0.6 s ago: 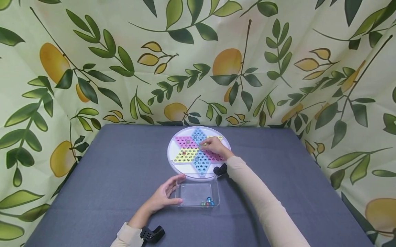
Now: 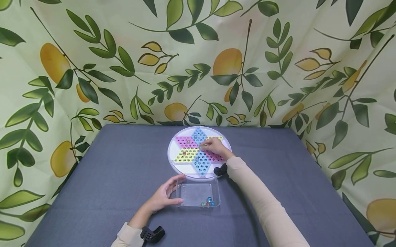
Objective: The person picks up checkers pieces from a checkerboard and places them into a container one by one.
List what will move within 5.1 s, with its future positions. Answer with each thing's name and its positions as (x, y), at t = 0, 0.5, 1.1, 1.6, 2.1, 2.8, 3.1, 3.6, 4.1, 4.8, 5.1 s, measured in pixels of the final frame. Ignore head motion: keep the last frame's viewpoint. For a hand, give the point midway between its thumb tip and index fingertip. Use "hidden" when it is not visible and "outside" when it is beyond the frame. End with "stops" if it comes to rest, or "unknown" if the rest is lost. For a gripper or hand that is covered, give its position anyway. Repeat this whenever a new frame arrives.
clear green glass marble: (200, 146) (202, 146) (203, 146) (203, 147) (205, 153) (210, 170) (211, 174) (209, 179) (190, 201) stops
right hand: (202, 148) (203, 147) (205, 145) (207, 146) (209, 152) (212, 171) (212, 174) (211, 178) (210, 179) (213, 170) (211, 166)

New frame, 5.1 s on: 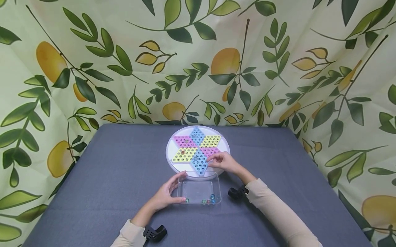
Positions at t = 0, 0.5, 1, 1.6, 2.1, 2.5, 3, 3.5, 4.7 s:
clear blue glass marble: (196, 158) (196, 158) (196, 158) (196, 158) (196, 158) (195, 158) (195, 158) (196, 157) (202, 165)
right hand: (209, 165) (204, 161) (201, 161) (199, 157) (198, 158) (197, 159) (197, 160) (198, 158) (204, 167)

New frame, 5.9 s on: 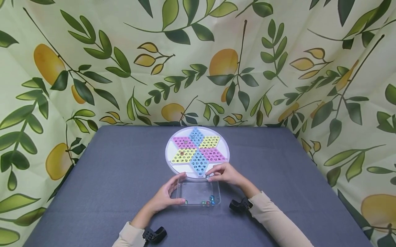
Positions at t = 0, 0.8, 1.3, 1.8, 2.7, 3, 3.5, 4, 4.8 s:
clear blue glass marble: (207, 177) (204, 202) stops
left hand: (186, 189) (186, 188) (188, 189) (186, 182) (173, 162) (174, 158) (181, 154) stops
right hand: (209, 179) (211, 180) (215, 177) (215, 181) (218, 180) (218, 181) (219, 183) (218, 183) (217, 186)

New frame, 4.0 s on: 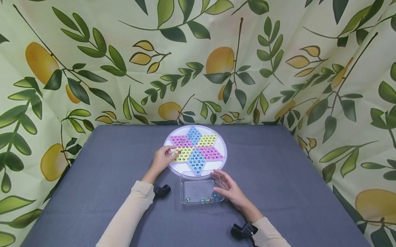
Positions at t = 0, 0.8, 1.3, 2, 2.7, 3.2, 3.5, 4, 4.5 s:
red glass marble: (179, 152) (179, 152) (179, 152) (178, 151) (184, 158) (185, 162) (188, 167) (189, 173) (189, 175)
left hand: (179, 152) (180, 154) (180, 154) (179, 154) (184, 160) (187, 164) (189, 169) (191, 175) (191, 178)

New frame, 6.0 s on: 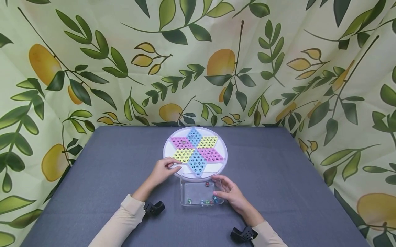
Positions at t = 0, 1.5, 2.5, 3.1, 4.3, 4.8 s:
left hand: (183, 167) (182, 146) (184, 143) (185, 143) (187, 140) (188, 141)

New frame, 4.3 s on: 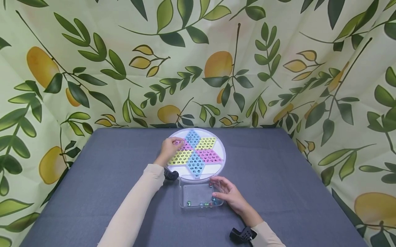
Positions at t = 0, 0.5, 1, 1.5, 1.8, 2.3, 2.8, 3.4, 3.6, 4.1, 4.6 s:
yellow-green glass marble: (184, 142) (185, 142) (187, 144) (188, 146) (189, 148) (192, 152) (192, 158) (194, 167) (195, 171) (195, 175) (195, 176)
left hand: (185, 142) (186, 142) (188, 145) (190, 148) (191, 149) (193, 154) (195, 161) (196, 169) (196, 173) (196, 177) (197, 178)

